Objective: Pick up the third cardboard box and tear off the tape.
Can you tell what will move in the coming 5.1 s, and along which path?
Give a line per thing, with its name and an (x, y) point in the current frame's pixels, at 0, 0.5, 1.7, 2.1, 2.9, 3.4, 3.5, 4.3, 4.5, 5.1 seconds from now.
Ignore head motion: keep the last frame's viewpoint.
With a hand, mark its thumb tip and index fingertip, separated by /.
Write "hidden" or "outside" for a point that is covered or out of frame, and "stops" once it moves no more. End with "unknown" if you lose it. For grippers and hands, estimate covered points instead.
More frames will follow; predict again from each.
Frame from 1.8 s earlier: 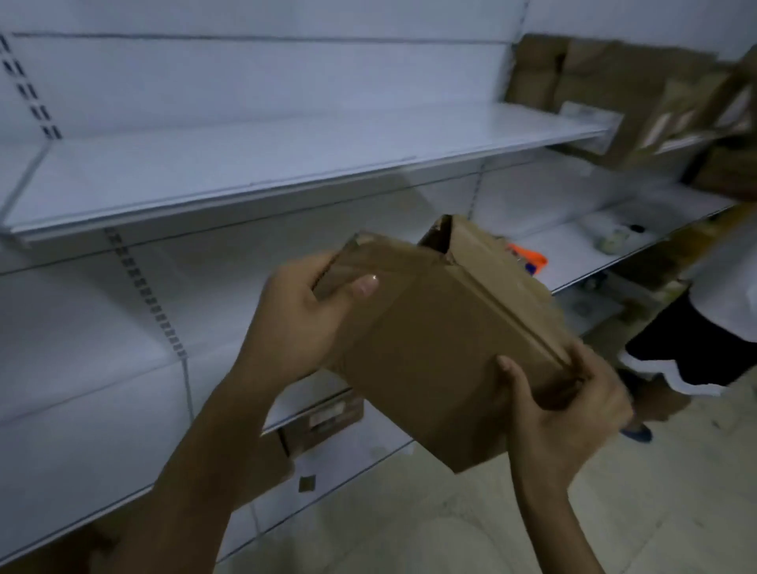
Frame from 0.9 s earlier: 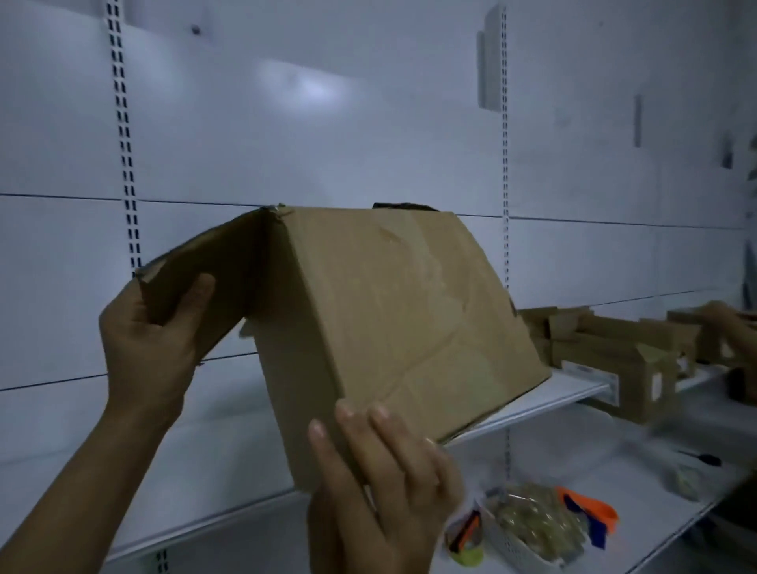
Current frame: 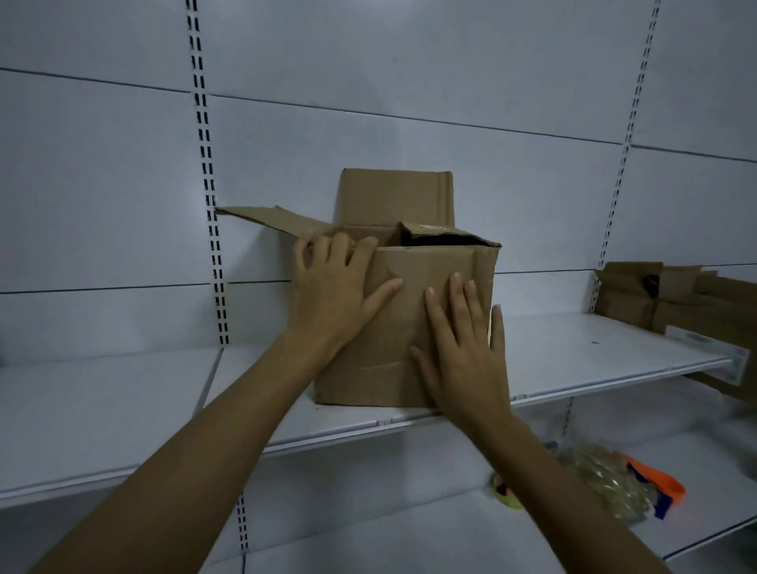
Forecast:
brown cardboard box: (402, 314) (396, 306) (400, 289) (400, 288) (398, 294) (402, 294) (404, 294) (419, 294) (417, 320) (437, 329)
strip of clear packing tape: hidden hidden (427, 330) (419, 324) (423, 335) (437, 328) (448, 321) (474, 212) (455, 231) (469, 346)
left hand: (395, 276)/(363, 246) (403, 268)/(375, 237) (393, 332)/(391, 293) (394, 331)/(392, 291) (396, 330)/(397, 297) (396, 331)/(397, 297) (396, 331)/(397, 298) (422, 264)/(403, 231) (394, 234)/(394, 233) (404, 244)/(386, 219)
right hand: (414, 343)/(436, 290) (416, 345)/(425, 310) (426, 331)/(444, 305) (421, 332)/(428, 309) (428, 339)/(433, 342) (446, 327)/(441, 328) (439, 325)/(461, 304) (479, 189)/(482, 199) (464, 210)/(463, 215) (490, 364)/(474, 384)

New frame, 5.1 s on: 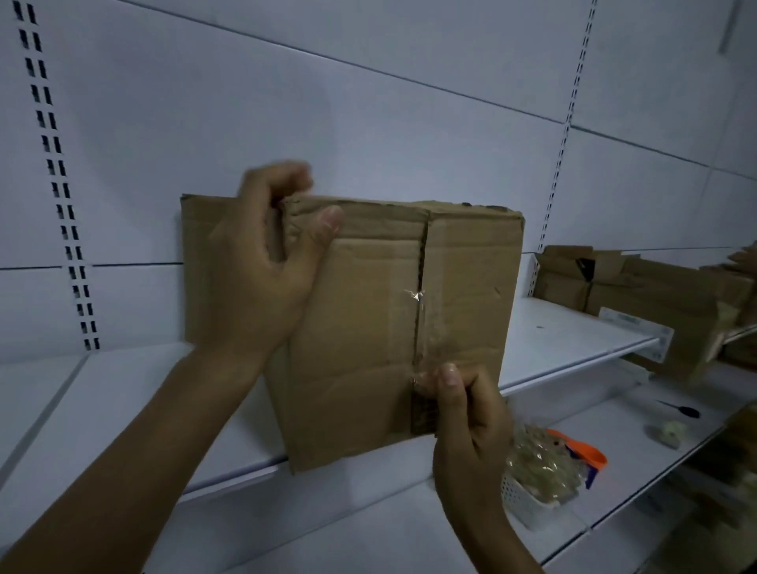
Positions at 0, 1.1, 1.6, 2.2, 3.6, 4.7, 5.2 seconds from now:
brown cardboard box: (378, 325) (406, 316) (405, 312) (405, 312) (450, 251) (425, 278) (425, 278)
strip of clear packing tape: (420, 343) (435, 414) (419, 433) (397, 428) (551, 341) (520, 442) (499, 325)
left hand: (329, 201)/(304, 166) (439, 435)/(440, 424) (410, 407)/(407, 419) (384, 400)/(367, 419) (455, 259)/(416, 215) (471, 393)/(478, 336) (501, 373)/(492, 372)
right hand: (448, 368)/(427, 394) (419, 393)/(432, 333) (426, 434)/(417, 407) (435, 426)/(419, 414) (600, 376)/(565, 358) (593, 495)/(597, 490) (492, 414)/(514, 309)

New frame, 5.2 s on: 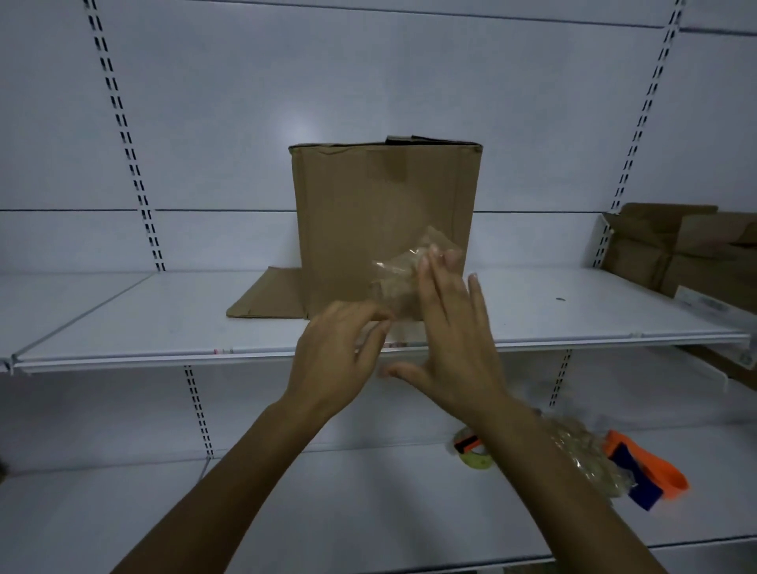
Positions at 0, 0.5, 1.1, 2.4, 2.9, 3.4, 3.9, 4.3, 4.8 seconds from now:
strip of clear packing tape: (408, 275) (375, 240) (408, 388) (567, 487) (591, 469) (634, 449) (591, 482) (585, 496) (572, 492)
left hand: (386, 319)/(393, 320) (331, 261)/(332, 185) (426, 446)/(413, 353) (563, 462)/(576, 474) (588, 458)/(588, 462) (625, 465)/(638, 453) (619, 501)/(584, 462) (572, 494)/(549, 476) (552, 489)/(538, 476)
right hand: (375, 357)/(424, 259) (418, 253)/(407, 248) (411, 400)/(390, 386) (569, 488)/(558, 467) (624, 472)/(635, 477) (646, 459)/(643, 451) (589, 498)/(580, 484) (600, 482)/(595, 480) (570, 474)/(564, 474)

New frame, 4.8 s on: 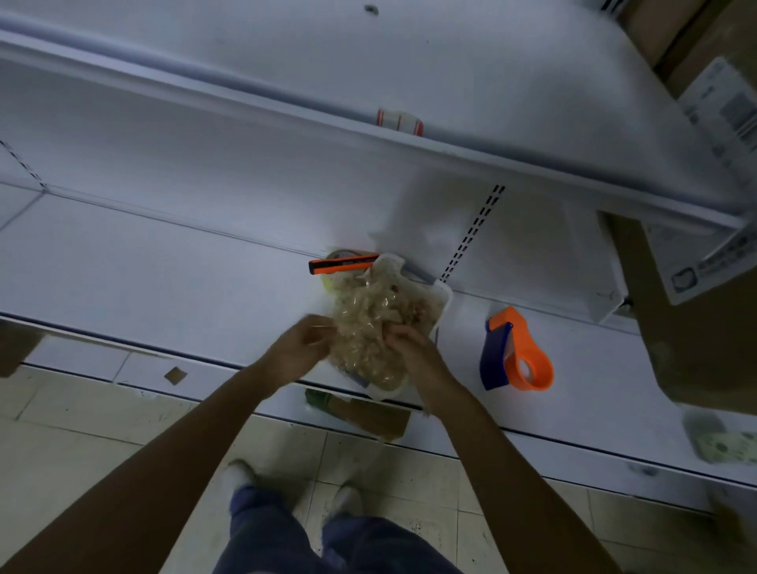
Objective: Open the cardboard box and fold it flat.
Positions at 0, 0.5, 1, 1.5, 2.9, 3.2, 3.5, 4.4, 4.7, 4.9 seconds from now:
strip of clear packing tape: (373, 353) (357, 358) hidden hidden hidden hidden hidden hidden hidden hidden
left hand: (337, 343)/(338, 325) (286, 351)/(264, 313) outside unknown
right hand: (381, 336)/(381, 332) (367, 360)/(363, 346) outside unknown

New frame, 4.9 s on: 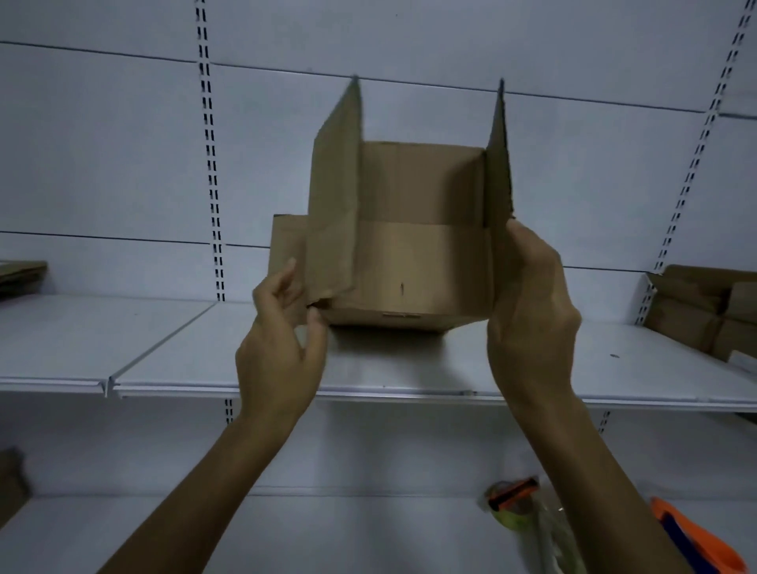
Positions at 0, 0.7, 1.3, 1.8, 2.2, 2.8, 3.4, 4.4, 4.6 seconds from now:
brown cardboard box: (402, 231) (442, 246) (436, 246) (499, 292) (506, 271) (472, 328) (397, 263) (340, 231) (359, 287)
left hand: (320, 308)/(289, 265) (411, 329)/(376, 248) (333, 249)/(313, 233) (451, 245)/(449, 268) (439, 259)/(441, 267) (416, 281)/(473, 243) (512, 375)/(504, 291) (148, 193)/(189, 235) (161, 247)/(188, 288)
right hand: (525, 273)/(518, 223) (453, 305)/(477, 236) (441, 322)/(485, 271) (488, 317)/(470, 303) (597, 246)/(664, 198) (641, 313)/(628, 286) (550, 255)/(577, 214) (387, 250)/(376, 241) (360, 264)/(367, 301)

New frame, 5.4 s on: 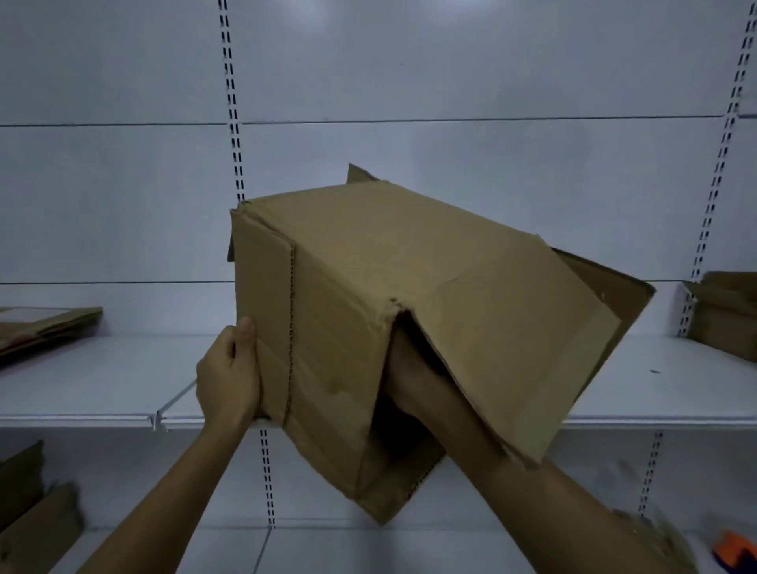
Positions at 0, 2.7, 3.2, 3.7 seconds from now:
brown cardboard box: (408, 320) (284, 404) (330, 430) (371, 453)
left hand: (238, 311)/(257, 350) (358, 370)/(358, 324) unknown

